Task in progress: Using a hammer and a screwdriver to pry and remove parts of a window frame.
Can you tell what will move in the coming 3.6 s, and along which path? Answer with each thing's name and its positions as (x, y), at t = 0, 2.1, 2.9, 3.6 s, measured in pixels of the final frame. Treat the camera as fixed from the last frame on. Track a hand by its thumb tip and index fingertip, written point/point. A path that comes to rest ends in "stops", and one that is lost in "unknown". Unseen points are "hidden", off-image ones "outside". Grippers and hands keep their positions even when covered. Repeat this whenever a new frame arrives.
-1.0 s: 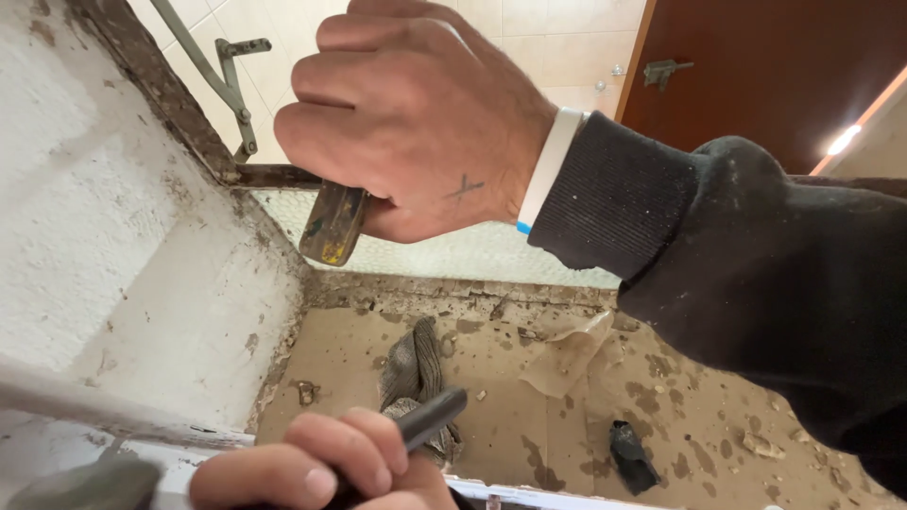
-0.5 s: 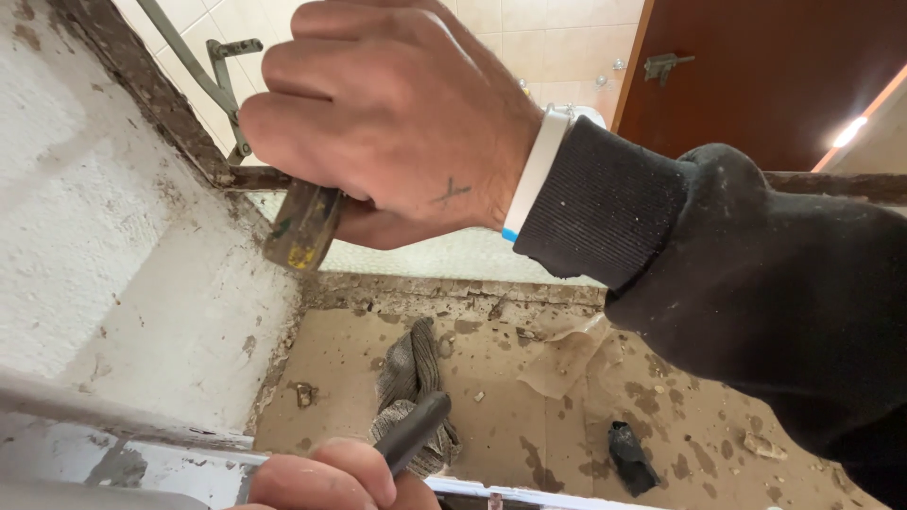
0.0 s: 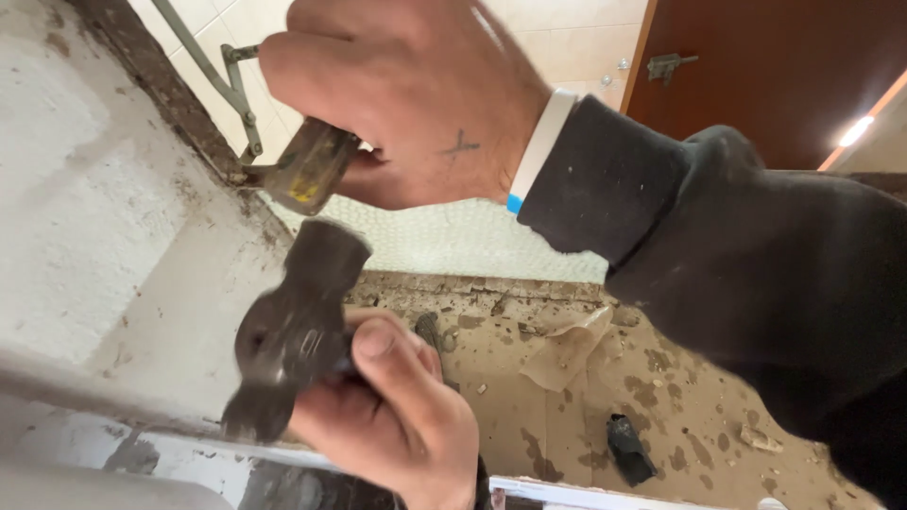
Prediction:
ball-peen hammer with dark handle: (305, 340) (335, 427) (318, 431) (128, 459)
yellow and black screwdriver: (317, 159) (266, 230) (244, 220) (291, 194)
left hand: (341, 347)/(276, 333) (134, 502)/(172, 495) (175, 487)/outside (206, 360)/(199, 376)
right hand: (311, 152)/(316, 104) (268, 208)/(267, 162) (261, 188)/(256, 152) (297, 166)/(288, 133)

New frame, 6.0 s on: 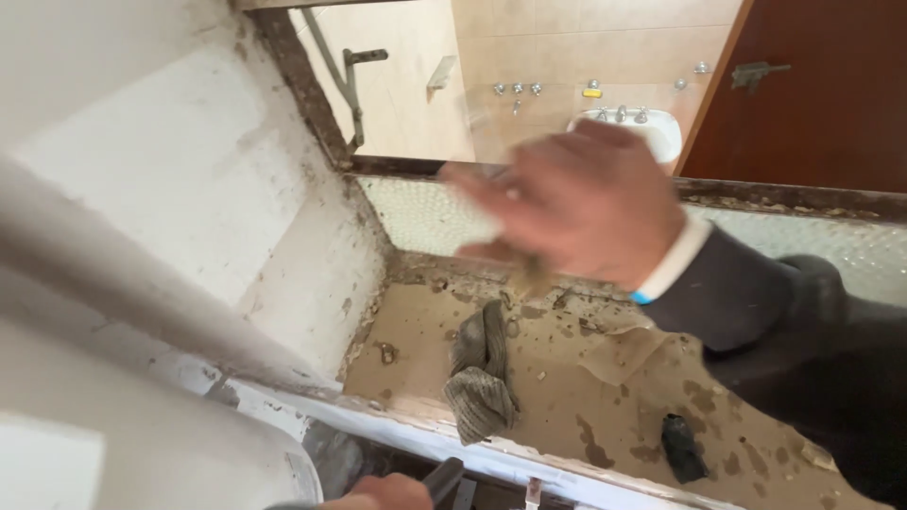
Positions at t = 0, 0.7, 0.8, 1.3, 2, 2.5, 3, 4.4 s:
ball-peen hammer with dark handle: (439, 483) outside outside (884, 279) outside outside outside (833, 203)
yellow and black screwdriver: (527, 262) (698, 104) (703, 99) (705, 102) (724, 98) (731, 75) (718, 73) (682, 80)
left hand: outside/(398, 473) outside outside (771, 308)/(818, 261) (833, 284)/(867, 219) (901, 314)/outside (895, 320)/outside (882, 274)/(782, 219)
right hand: (475, 247)/(458, 164) (667, 101)/(672, 39) (671, 98)/(668, 49) (682, 104)/(664, 49) (712, 104)/(685, 33) (738, 81)/(684, 18) (745, 64)/(647, 20) (710, 55)/(616, 22)

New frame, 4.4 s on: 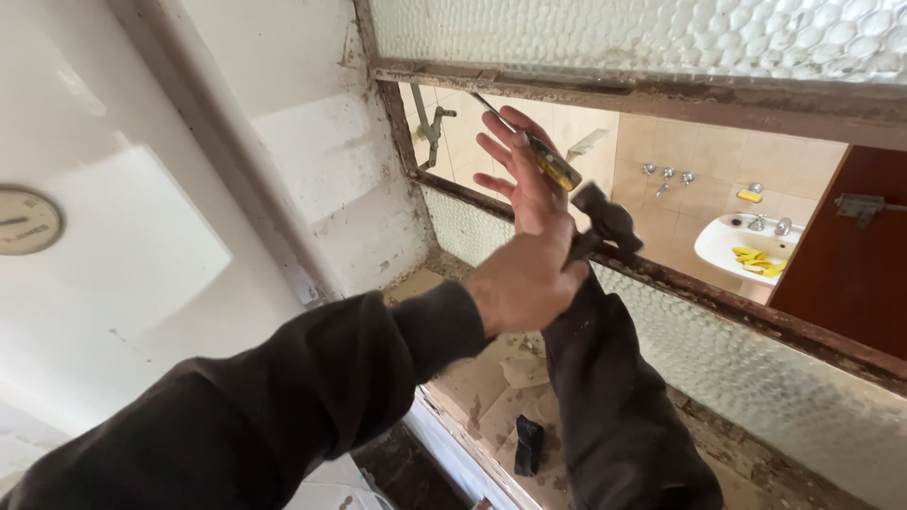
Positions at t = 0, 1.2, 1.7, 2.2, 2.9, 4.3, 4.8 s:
ball-peen hammer with dark handle: (592, 237) (612, 267) (627, 301) (634, 267) (615, 302) (600, 251) (632, 305)
left hand: (596, 282)/(578, 245) (598, 300)/(592, 261) (602, 314)/(594, 286) (624, 297)/(604, 246) (596, 340)/(585, 317) (576, 294)/(570, 283) (619, 336)/(591, 324)
right hand: (523, 134)/(511, 111) (537, 123)/(514, 100) (536, 123)/(509, 102) (545, 121)/(522, 101) (523, 133)/(504, 109) (525, 128)/(499, 114) (510, 131)/(490, 113)

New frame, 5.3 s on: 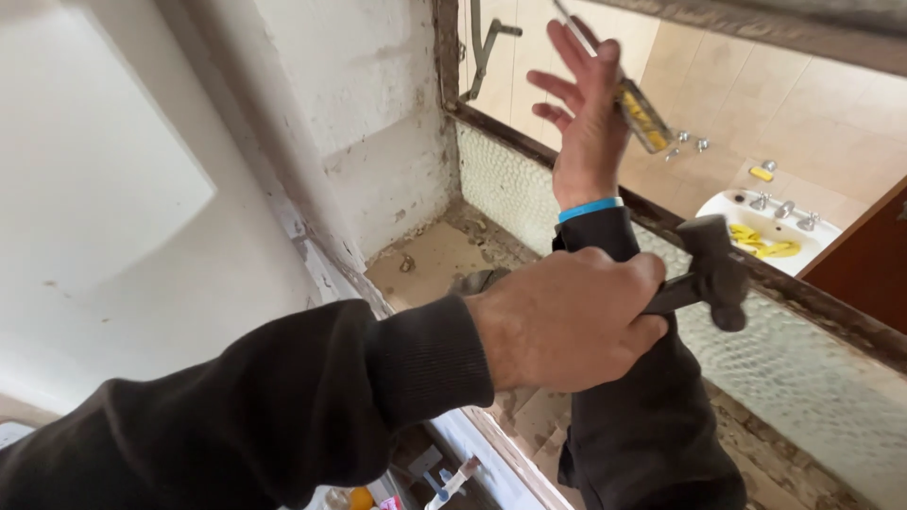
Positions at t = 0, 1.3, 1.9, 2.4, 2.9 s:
ball-peen hammer with dark handle: (680, 290) (637, 196) (635, 199) (665, 233) (666, 245)
yellow and black screwdriver: (624, 92) (600, 73) (608, 82) (597, 77) (595, 70)
left hand: (659, 328)/(630, 291) (622, 250)/(596, 273) (610, 252)/(587, 237) (634, 274)/(610, 264) (627, 252)/(595, 257)
right hand: (610, 57)/(573, 25) (604, 44)/(579, 7) (609, 42)/outside (594, 44)/outside (591, 29)/outside

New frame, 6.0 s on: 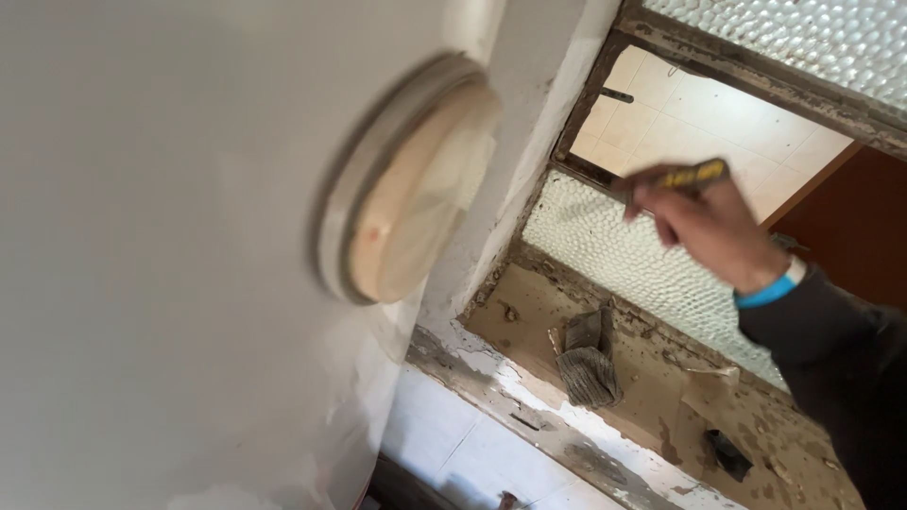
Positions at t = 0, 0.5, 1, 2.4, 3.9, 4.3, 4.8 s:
ball-peen hammer with dark handle: hidden hidden (553, 491) (740, 40) (729, 37) (691, 54) (675, 57)
yellow and black screwdriver: (680, 178) (642, 36) (661, 53) (650, 60) (660, 66) (674, 73) (673, 79)
right hand: (642, 189)/(625, 189) (659, 33)/(668, 52) (638, 66)/(665, 69) (634, 84)/(657, 94) (651, 96)/(665, 66) (643, 100)/(661, 90) (639, 101)/(666, 93)

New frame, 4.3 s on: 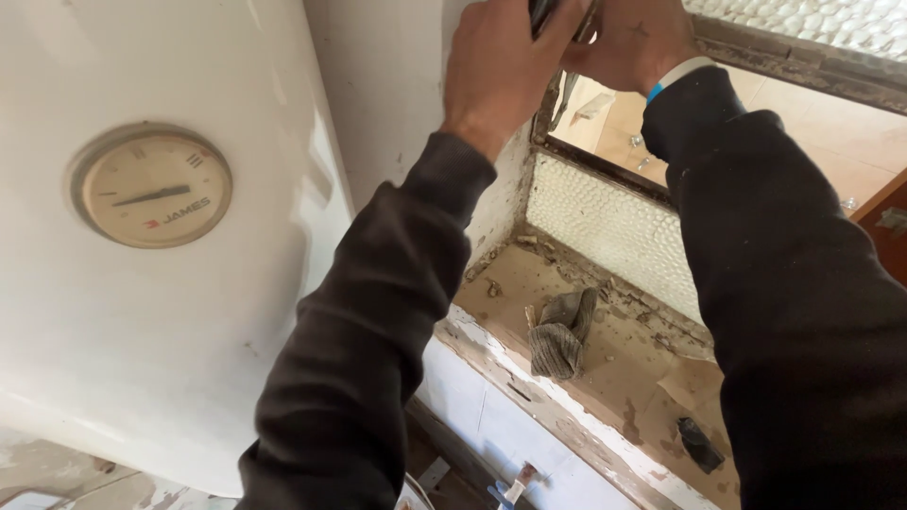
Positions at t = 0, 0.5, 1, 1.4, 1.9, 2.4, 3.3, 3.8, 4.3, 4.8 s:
ball-peen hammer with dark handle: (541, 14) (546, 16) hidden hidden hidden hidden (571, 19) (578, 39) (585, 57) (589, 50)
yellow and black screwdriver: (587, 25) (589, 32) hidden hidden hidden hidden (579, 41) (588, 66) (597, 89) hidden
left hand: outside/(547, 5) (578, 3)/(558, 7) outside/(559, 6) (567, 8)/(547, 38) (577, 9)/(557, 29) (587, 14)/(569, 46) (575, 31)/(552, 30) (572, 14)/(559, 31) (575, 57)/(554, 57) (588, 51)/(571, 41)
right hand: (557, 58)/(579, 45) (557, 59)/(586, 47) (557, 56)/(582, 52) (559, 60)/(584, 45) (557, 59)/(585, 39) (554, 74)/(585, 69) (558, 82)/(589, 54) (545, 99)/(563, 65) (566, 102)/(568, 95) (570, 92)/(579, 93)

